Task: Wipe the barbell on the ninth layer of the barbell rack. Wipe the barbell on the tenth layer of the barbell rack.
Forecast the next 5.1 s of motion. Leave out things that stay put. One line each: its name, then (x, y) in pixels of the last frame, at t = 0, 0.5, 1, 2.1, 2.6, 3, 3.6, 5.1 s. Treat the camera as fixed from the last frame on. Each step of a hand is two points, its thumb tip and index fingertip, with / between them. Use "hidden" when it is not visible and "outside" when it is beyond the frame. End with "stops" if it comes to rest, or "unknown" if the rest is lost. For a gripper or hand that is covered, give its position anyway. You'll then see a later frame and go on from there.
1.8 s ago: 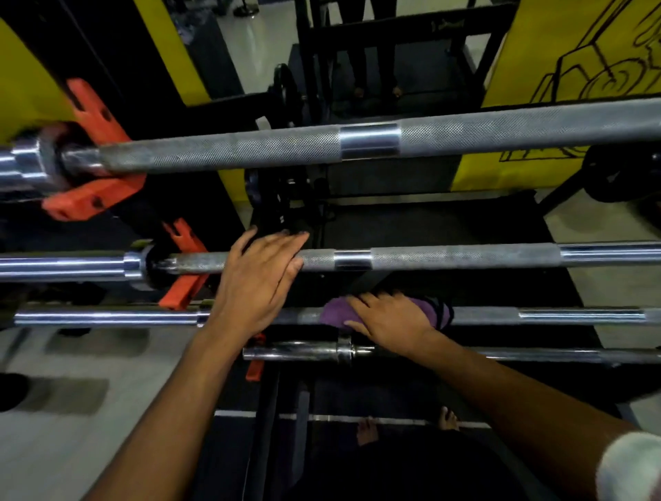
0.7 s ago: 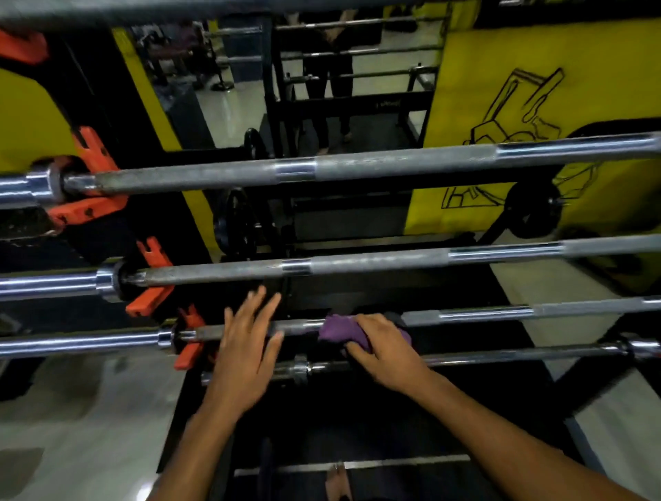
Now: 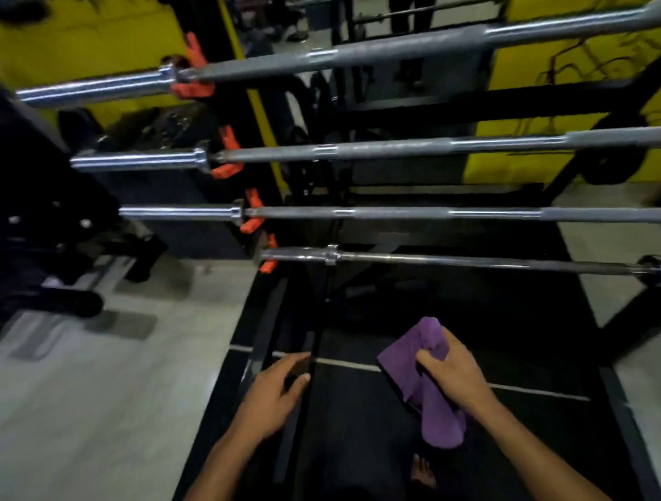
purple and black cleaning cloth: (423, 380) (213, 497) outside (112, 329) (186, 283) (289, 277) (418, 227) (421, 219)
left hand: (309, 376)/(311, 353) outside outside (112, 313)/(122, 301) (154, 296)/(181, 288) (261, 179)/(288, 163) (351, 160)/(374, 142) (354, 158)/(379, 136)
right hand: (417, 353)/(416, 342) (214, 483)/(201, 473) outside (119, 297)/(125, 296) (207, 291)/(186, 269) (303, 298)/(301, 276) (435, 215)/(424, 214) (449, 219)/(426, 204)

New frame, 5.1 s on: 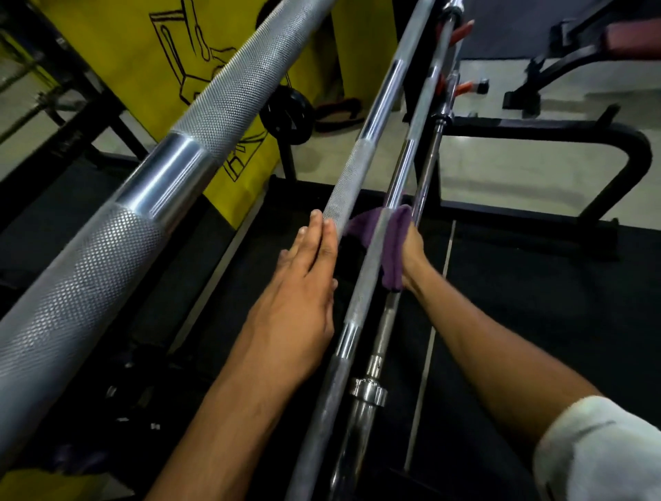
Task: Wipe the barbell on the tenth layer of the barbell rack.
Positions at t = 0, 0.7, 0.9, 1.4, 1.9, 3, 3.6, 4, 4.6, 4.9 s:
purple and black cleaning cloth: (387, 244) (364, 296) (375, 250) (362, 311) (372, 360) (322, 428) (369, 372) (336, 371) (325, 399) (296, 462)
left hand: (330, 277)/(329, 215) (328, 272)/(328, 218) (325, 272)/(327, 216) (328, 272)/(328, 219) outside/(260, 417) (228, 500)/(258, 419) outside outside outside outside
right hand: (404, 213)/(375, 229) (379, 259)/(352, 273) (394, 217)/(370, 231) (380, 267)/(347, 289) (397, 313)/(368, 327) (338, 400)/(328, 393) (362, 369)/(369, 339) (317, 404)/(322, 366) (300, 409)/(323, 385) (285, 487)/(303, 466)

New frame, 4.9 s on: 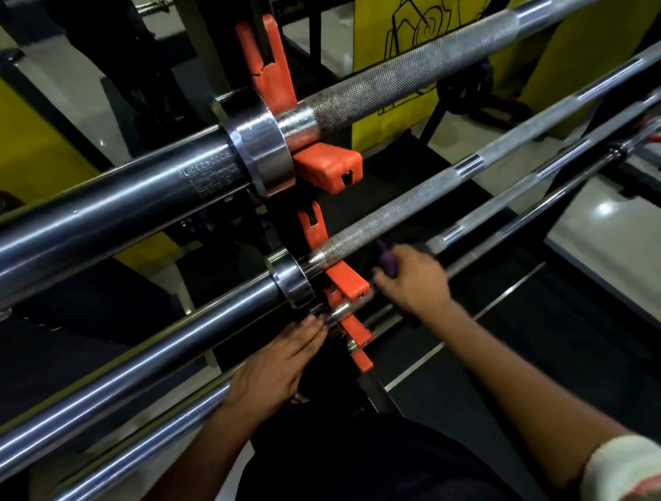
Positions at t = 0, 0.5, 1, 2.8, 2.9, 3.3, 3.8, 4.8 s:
purple and black cleaning cloth: (390, 264) (367, 304) (322, 329) hidden (310, 361) (332, 394) (294, 346) (240, 398)
left hand: (297, 363)/(324, 327) (300, 357)/(313, 324) (237, 393)/(272, 363) (232, 399)/(259, 368) (233, 398)/(262, 367) (233, 400)/(261, 366) (173, 446)/(195, 412) (159, 454)/(182, 415)
right hand: (376, 272)/(392, 270) (355, 308)/(356, 293) (305, 338)/(314, 314) unknown

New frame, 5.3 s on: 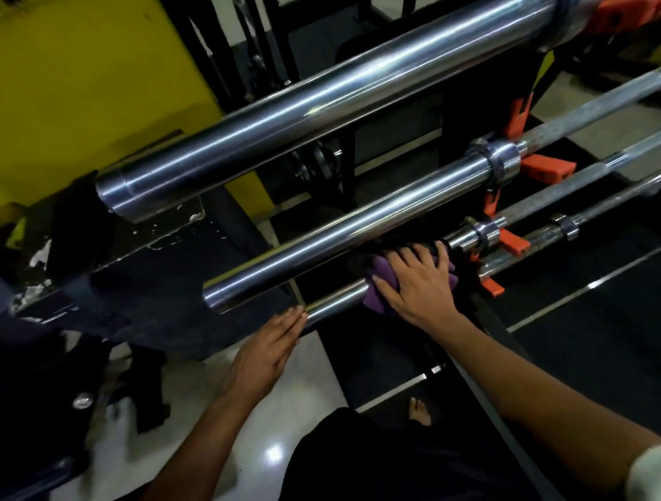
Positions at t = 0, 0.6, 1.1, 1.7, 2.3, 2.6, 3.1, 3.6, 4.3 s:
purple and black cleaning cloth: (398, 277) (374, 286) (328, 319) (322, 312) (296, 400) (325, 385) (392, 410) (398, 343) (404, 278)
left hand: (295, 339)/(303, 312) (287, 342)/(304, 316) (236, 324)/(265, 298) (278, 286)/(304, 241) (273, 378)/(299, 337) (298, 452)/(314, 412) (380, 424)/(400, 413) (416, 231)/(445, 184) (412, 224)/(449, 180)
right hand: (377, 274)/(389, 259) (344, 279)/(360, 270) (322, 316)/(335, 286) (281, 315)/(300, 297) (334, 355)/(323, 341) (356, 379)/(359, 356) (433, 402)/(394, 369) unknown

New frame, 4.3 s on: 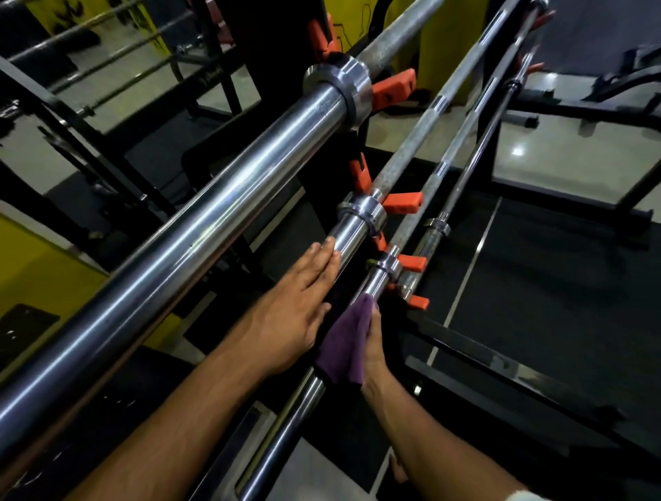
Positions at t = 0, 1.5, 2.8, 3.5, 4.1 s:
purple and black cleaning cloth: (346, 344) (312, 407) (250, 495) outside outside
left hand: (327, 302)/(337, 250) (265, 390)/(273, 329) (264, 397)/(271, 334) (260, 401)/(264, 334) (290, 449)/(309, 392)
right hand: (365, 304)/(348, 308) (330, 352)/(315, 346) (289, 435)/(265, 440) outside/(246, 499) outside

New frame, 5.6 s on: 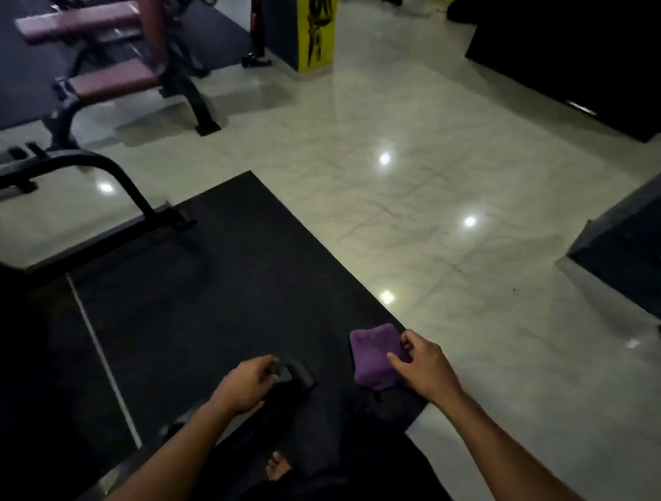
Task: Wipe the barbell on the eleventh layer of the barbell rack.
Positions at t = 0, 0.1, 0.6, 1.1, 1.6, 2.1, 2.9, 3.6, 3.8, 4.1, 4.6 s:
purple and black cleaning cloth: (376, 356) (381, 337) (361, 226) (262, 196) (110, 167) (1, 163) outside outside outside outside outside
left hand: (274, 379)/(277, 365) (282, 358)/(285, 346) (288, 261)/(288, 253) (218, 244)/(217, 240) (104, 240)/(101, 239) outside outside outside outside outside outside
right hand: (388, 357)/(403, 354) (390, 336)/(404, 334) (364, 229)/(372, 225) (261, 194)/(267, 187) (116, 164)/(122, 157) (3, 159)/(6, 152) outside outside outside outside outside

